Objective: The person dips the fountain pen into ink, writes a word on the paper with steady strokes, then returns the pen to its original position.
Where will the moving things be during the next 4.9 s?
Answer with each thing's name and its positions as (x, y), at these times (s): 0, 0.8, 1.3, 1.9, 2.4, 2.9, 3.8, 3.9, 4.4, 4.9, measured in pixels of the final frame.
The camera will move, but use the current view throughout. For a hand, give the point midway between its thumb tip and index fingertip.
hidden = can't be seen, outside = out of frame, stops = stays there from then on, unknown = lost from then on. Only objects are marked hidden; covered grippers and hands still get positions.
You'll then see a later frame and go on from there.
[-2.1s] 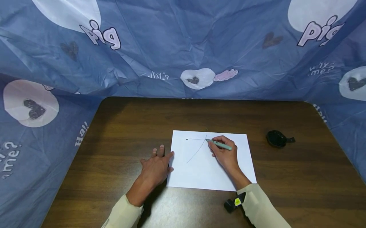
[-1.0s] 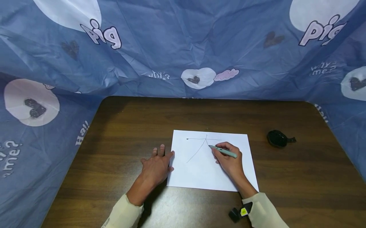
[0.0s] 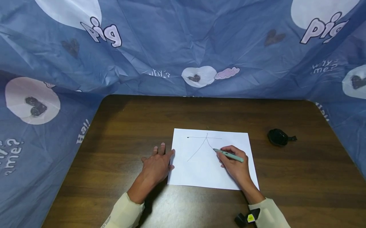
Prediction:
light green fountain pen: (229, 155) (235, 159) (238, 162) (239, 162) (239, 162) (238, 162) (242, 166) (243, 166) (244, 165) (246, 165)
right hand: (215, 150) (219, 153) (222, 155) (223, 155) (223, 155) (222, 155) (226, 159) (226, 159) (227, 159) (230, 157)

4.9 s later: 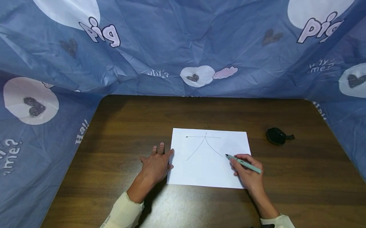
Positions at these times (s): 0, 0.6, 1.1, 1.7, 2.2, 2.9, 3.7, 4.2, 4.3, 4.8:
light green fountain pen: (244, 163) (254, 162) (264, 161) (282, 159) (291, 156) (301, 149) (301, 144) (299, 145) stops
right hand: (229, 156) (238, 153) (249, 151) (266, 149) (277, 148) (287, 142) (288, 139) (289, 140) (289, 141) (291, 144)

